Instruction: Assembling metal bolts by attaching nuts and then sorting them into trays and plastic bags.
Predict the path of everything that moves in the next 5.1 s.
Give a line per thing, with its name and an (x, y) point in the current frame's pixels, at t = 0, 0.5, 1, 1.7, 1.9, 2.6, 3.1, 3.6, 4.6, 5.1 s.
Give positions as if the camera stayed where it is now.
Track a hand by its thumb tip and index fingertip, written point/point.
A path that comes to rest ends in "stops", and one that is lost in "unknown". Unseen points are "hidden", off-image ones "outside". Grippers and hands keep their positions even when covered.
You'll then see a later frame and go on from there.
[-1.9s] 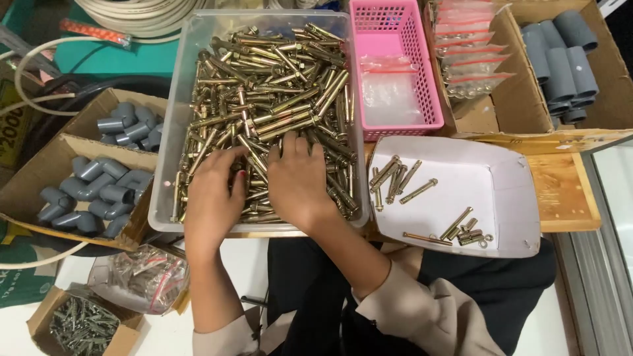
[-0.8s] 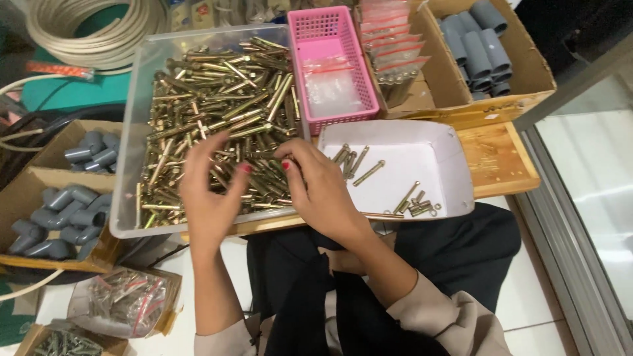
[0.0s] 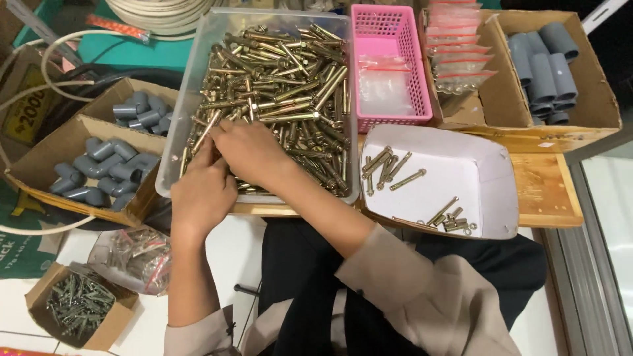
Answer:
brass sleeve anchor bolt: hidden hidden (434, 181) (491, 216) (493, 211) (486, 211) stops
left hand: (225, 179)/(228, 159) (226, 176)/(191, 123) (420, 177)/(429, 158) (471, 200)/(465, 214) (470, 212)/(477, 204) (461, 214)/(481, 180) (462, 210)/(480, 167) (465, 213)/(483, 174) (460, 211)/(478, 185) (459, 209)/(477, 182)
right hand: (232, 148)/(217, 137) (254, 125)/(241, 120) (448, 191)/(440, 179) (505, 220)/(493, 213) (497, 219)/(494, 209) (493, 228)/(493, 217) stops

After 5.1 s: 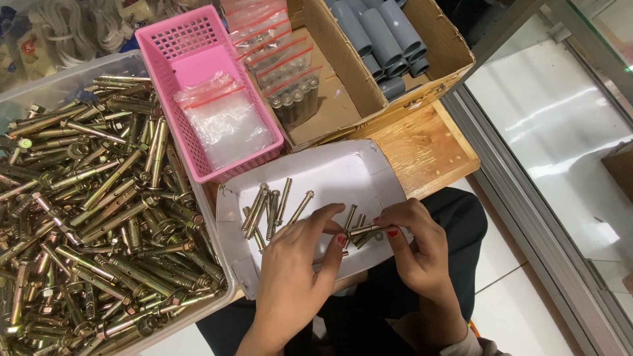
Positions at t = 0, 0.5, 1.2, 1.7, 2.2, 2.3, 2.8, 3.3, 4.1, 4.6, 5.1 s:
brass sleeve anchor bolt: (365, 229) (366, 229) (365, 232) (364, 238) (366, 240) (366, 240) (363, 239) (366, 241) (351, 243) (352, 247) (353, 251)
left hand: (336, 248)/(341, 208) (332, 253)/(341, 206) (350, 254)/(345, 235) (351, 256)/(352, 242) (360, 266)/(360, 242) (354, 260)/(357, 243) (349, 259)/(349, 247) (347, 266)/(344, 257) (335, 249)/(338, 238) unknown
right hand: (389, 232)/(381, 227) (391, 236)/(380, 229) (391, 236)/(379, 229) (388, 242)/(373, 234) (379, 247)/(366, 235) (375, 253)/(364, 238) (389, 243)/(382, 231) (390, 242)/(380, 234) (383, 253)/(359, 251) (344, 285)/(316, 281) outside

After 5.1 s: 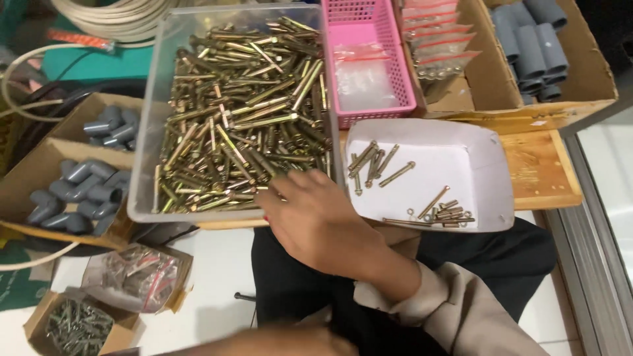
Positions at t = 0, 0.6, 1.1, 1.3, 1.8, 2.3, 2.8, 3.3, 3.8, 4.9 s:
brass sleeve anchor bolt: hidden hidden hidden (211, 123) (437, 186) (484, 204) (449, 216) (436, 182) (374, 162) (469, 211)
left hand: outside (152, 138)/(161, 126) (169, 140)/(163, 118) (176, 147)/(185, 115) (430, 194)/(446, 188) (477, 206)/(479, 209) (437, 218)/(440, 214) (436, 190)/(436, 199) (382, 175)/(390, 179) (455, 214)/(462, 210)
right hand: (271, 215)/(269, 205) (201, 138)/(198, 137) (198, 108)/(189, 108) (236, 136)/(225, 123) (459, 216)/(458, 199) (503, 211)/(491, 217) (490, 245)/(475, 224) (477, 243)/(468, 222) (492, 237)/(475, 209) (484, 218)/(477, 212)

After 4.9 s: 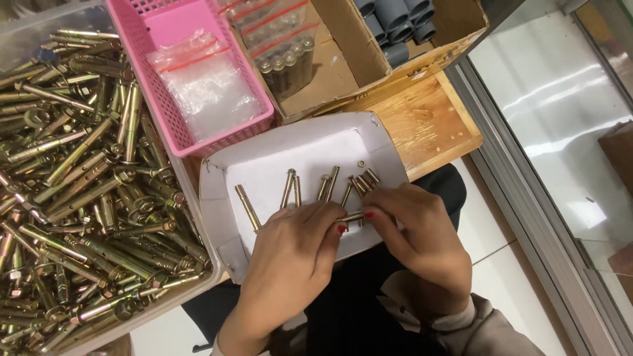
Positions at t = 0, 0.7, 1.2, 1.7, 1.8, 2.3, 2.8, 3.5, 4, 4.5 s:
brass sleeve anchor bolt: (351, 217) (341, 201) (344, 204) (346, 209) (347, 209) (349, 211) (356, 207) (341, 202) (343, 205) (316, 207)
left hand: (333, 233)/(340, 224) (327, 219)/(328, 217) (327, 228)/(331, 219) (329, 231)/(336, 218) (328, 233)/(335, 221) (328, 234)/(336, 221) (328, 233)/(334, 223) (310, 215)/(312, 205) (327, 228)/(332, 206) (290, 211)/(288, 198)
right hand: (371, 215)/(363, 210) (367, 223)/(348, 176) (362, 209)/(349, 192) (374, 206)/(353, 190) (376, 208)/(356, 187) (369, 222)/(354, 210) (383, 224)/(372, 208) (361, 203)/(353, 196) (365, 209)/(353, 199) (382, 229)/(379, 221)

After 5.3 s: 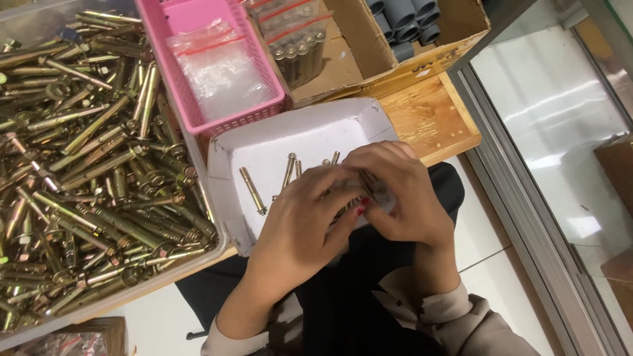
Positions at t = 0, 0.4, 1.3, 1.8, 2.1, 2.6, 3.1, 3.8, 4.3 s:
brass sleeve anchor bolt: hidden hidden hidden hidden hidden hidden (318, 217) (352, 201) (346, 198)
left hand: (354, 219)/(355, 201) (99, 291)/(93, 263) outside outside outside outside (308, 234)/(315, 216) (343, 216)/(349, 199) (340, 210)/(342, 193)
right hand: (371, 216)/(346, 171) (299, 246)/(280, 217) (30, 253)/outside (32, 245)/(22, 219) (17, 237)/(2, 219) outside (338, 227)/(327, 207) (391, 213)/(393, 158) (381, 217)/(373, 173)

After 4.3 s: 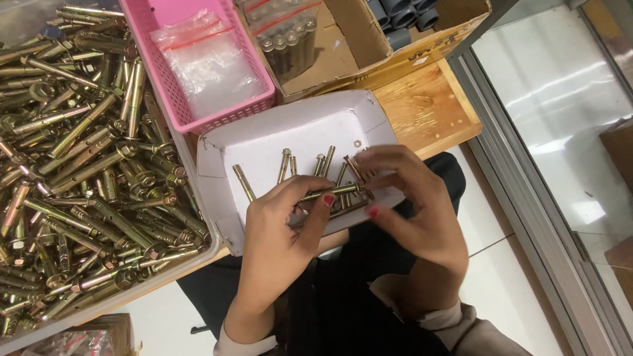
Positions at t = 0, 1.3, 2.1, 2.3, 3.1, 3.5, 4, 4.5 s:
right hand: (369, 210)/(360, 166) (368, 211)/(356, 169) (369, 208)/(356, 176) (365, 203)/(372, 173) (359, 208)/(349, 188) (353, 216)/(347, 187) (364, 200)/(359, 190) (377, 200)/(365, 188)

